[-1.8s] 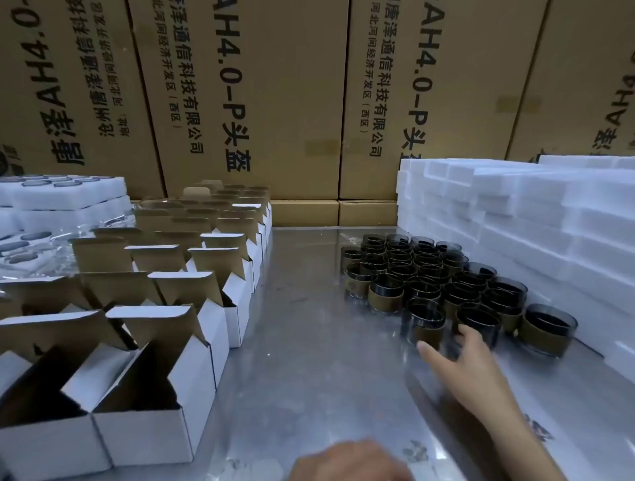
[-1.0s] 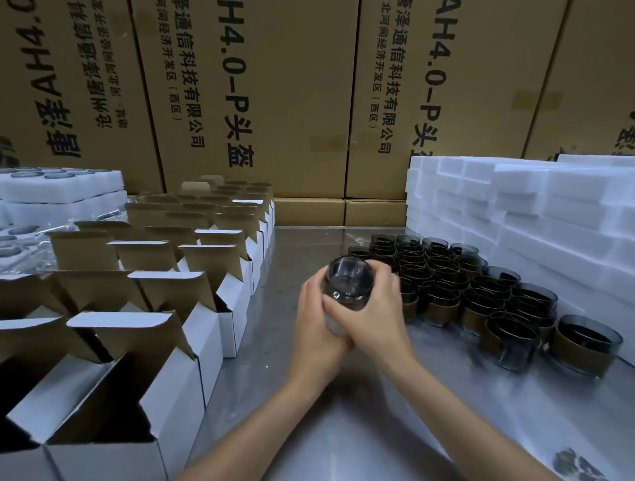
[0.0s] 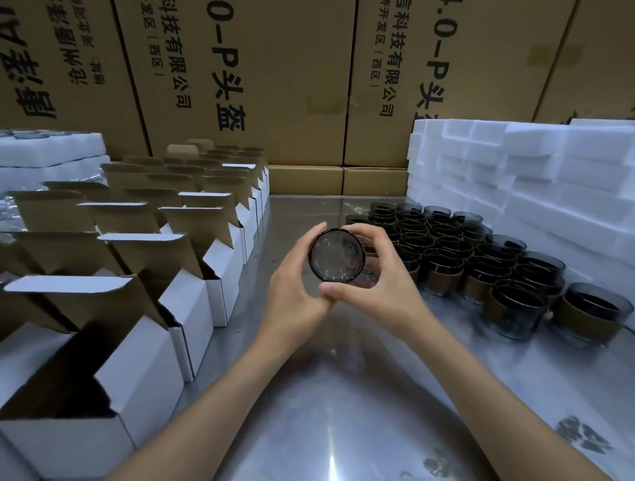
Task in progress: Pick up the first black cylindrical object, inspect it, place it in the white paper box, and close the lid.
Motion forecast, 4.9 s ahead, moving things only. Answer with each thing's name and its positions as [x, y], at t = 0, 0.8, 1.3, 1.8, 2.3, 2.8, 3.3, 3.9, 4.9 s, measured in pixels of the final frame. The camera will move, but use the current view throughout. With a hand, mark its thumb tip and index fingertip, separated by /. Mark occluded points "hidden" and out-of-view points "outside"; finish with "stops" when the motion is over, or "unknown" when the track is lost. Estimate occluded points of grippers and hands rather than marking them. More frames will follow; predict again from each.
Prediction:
black glass cup with brown band: [336, 256] [322, 258] [339, 251] [336, 249] [358, 254] [349, 251] [340, 250] [334, 244] [332, 286]
left hand: [334, 289]/[327, 229] [298, 235]/[340, 263] [329, 255]/[333, 240] [350, 274]/[327, 220] [369, 293]/[337, 220] [356, 286]/[321, 220] [354, 277]/[323, 225] [338, 265]/[316, 220] [342, 310]/[319, 270]
right hand: [318, 290]/[340, 232] [341, 255]/[326, 251] [357, 246]/[327, 240] [355, 256]/[328, 241] [333, 271]/[360, 244] [350, 253]/[337, 249] [360, 244]/[326, 257] [372, 237]/[332, 252] [346, 314]/[331, 273]

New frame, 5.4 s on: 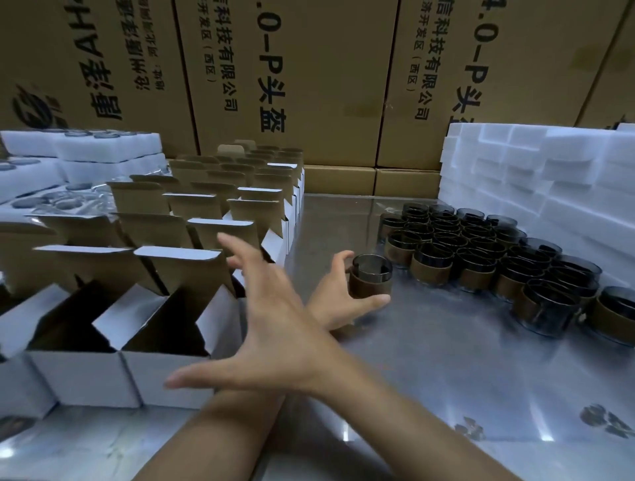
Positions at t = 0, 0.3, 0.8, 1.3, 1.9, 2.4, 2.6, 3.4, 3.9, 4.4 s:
black glass cup with brown band: [370, 277] [370, 277] [369, 278] [333, 232] [397, 238] [378, 247] [377, 244] [375, 268] [375, 268] hidden
white paper box: [184, 342] [190, 319] [410, 220] [383, 272] [380, 294] [374, 284] [374, 286] [371, 281] [363, 281] [371, 292]
left hand: [373, 299]/[350, 251] [378, 296]/[346, 248] [381, 291]/[357, 247] [343, 231]/[318, 216] [410, 261]/[378, 211] [391, 257]/[360, 220] [389, 256]/[362, 214] [363, 235]/[373, 232] [337, 217]/[346, 193] [358, 264]/[377, 253]
right hand: [168, 378]/[215, 232] [177, 340]/[235, 209] [421, 217]/[455, 182] [381, 270]/[407, 222] [378, 258]/[381, 232] [391, 254]/[385, 233] [394, 259]/[386, 234] [391, 257]/[386, 230] [395, 241]/[384, 228] [391, 262]/[383, 257]

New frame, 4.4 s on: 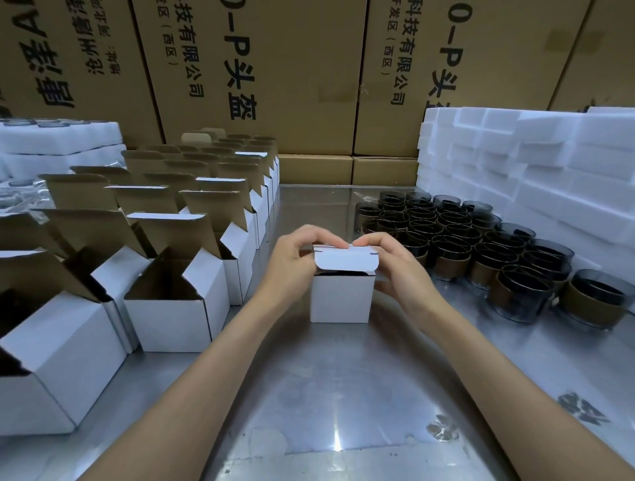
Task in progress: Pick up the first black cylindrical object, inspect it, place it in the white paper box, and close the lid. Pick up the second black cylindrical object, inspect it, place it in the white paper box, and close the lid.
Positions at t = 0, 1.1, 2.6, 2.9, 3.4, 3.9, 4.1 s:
white paper box: [343, 285] [342, 288] [320, 189] [321, 185] [316, 176] stops
left hand: [327, 256]/[345, 244] [341, 253]/[354, 260] [304, 218]/[304, 200] [309, 214]/[308, 201] stops
right hand: [362, 253]/[353, 248] [360, 257]/[348, 250] [322, 181]/[317, 169] [323, 176]/[319, 171] [321, 181]/[319, 171] [323, 182]/[321, 175] [330, 182]/[329, 186]

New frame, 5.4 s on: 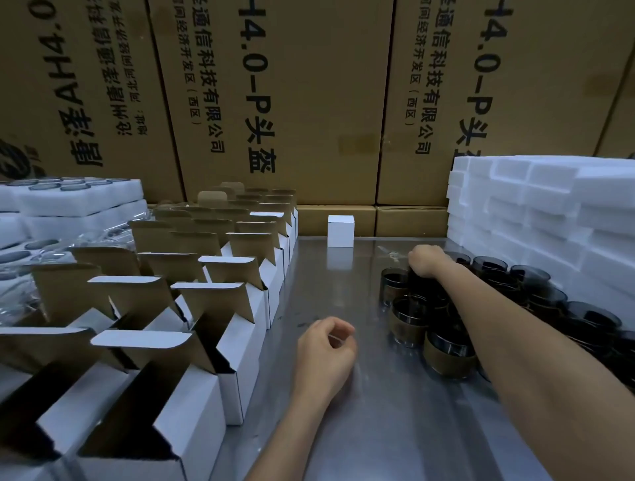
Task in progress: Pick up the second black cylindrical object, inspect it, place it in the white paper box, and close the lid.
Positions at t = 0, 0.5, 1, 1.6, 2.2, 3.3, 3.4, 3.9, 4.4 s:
black glass cup with brown band: [425, 281] [372, 266] [332, 332] [348, 344] [353, 329] [357, 333] [362, 332] [367, 332] [357, 325]
left hand: [348, 338]/[356, 334] [357, 326]/[327, 290] [352, 353]/[333, 311] [357, 389]/[341, 307] [364, 376]/[341, 297] [365, 365]/[335, 295] [366, 361]/[344, 294] [374, 365]/[346, 289] [371, 360]/[334, 288]
right hand: [415, 257]/[417, 264] [376, 250]/[365, 258] [350, 348]/[344, 304] [352, 377]/[353, 320] [344, 344]/[354, 327] [361, 338]/[344, 331] [352, 345]/[346, 320] [347, 343]/[363, 318] [352, 334]/[357, 314]

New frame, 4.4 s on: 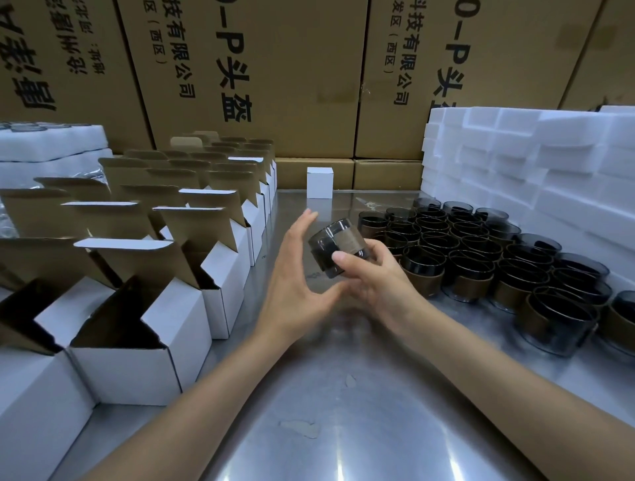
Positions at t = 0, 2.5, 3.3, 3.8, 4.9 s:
black glass cup with brown band: [338, 249] [343, 282] [289, 219] [336, 236] [338, 240]
white paper box: [141, 334] [246, 227] [351, 271] [349, 290] [336, 289]
left hand: [351, 277]/[317, 214] [357, 301]/[335, 258] [308, 220]/[266, 195] [356, 255]/[319, 204] [356, 253]/[336, 223]
right hand: [334, 253]/[338, 243] [300, 140]/[298, 144] [373, 215]/[368, 214] [350, 230]/[354, 211] [369, 241]/[357, 219]

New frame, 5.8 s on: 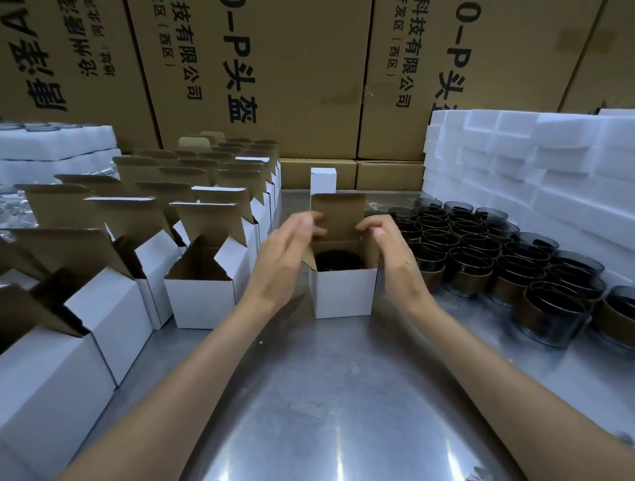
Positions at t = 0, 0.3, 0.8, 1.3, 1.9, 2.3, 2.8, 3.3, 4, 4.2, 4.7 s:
white paper box: [342, 276] [342, 276] [341, 276] [347, 282] [344, 282] [340, 274] [344, 179] [358, 194] [348, 183] [342, 182] [332, 182]
left hand: [313, 219]/[325, 216] [310, 213]/[308, 200] [325, 238]/[309, 195] [348, 257]/[347, 242] [333, 254]/[352, 252] [333, 248]/[308, 226] [315, 203]/[314, 203] [317, 210]/[312, 207] [321, 209]/[316, 201] stops
right hand: [374, 230]/[355, 231] [352, 249]/[364, 220] [350, 253]/[352, 220] [367, 228]/[338, 245] [359, 257]/[339, 246] [340, 251]/[339, 236] [337, 169]/[351, 148] [354, 190]/[364, 178] [346, 188]/[349, 174] [338, 188]/[340, 170] [337, 183]/[346, 168]

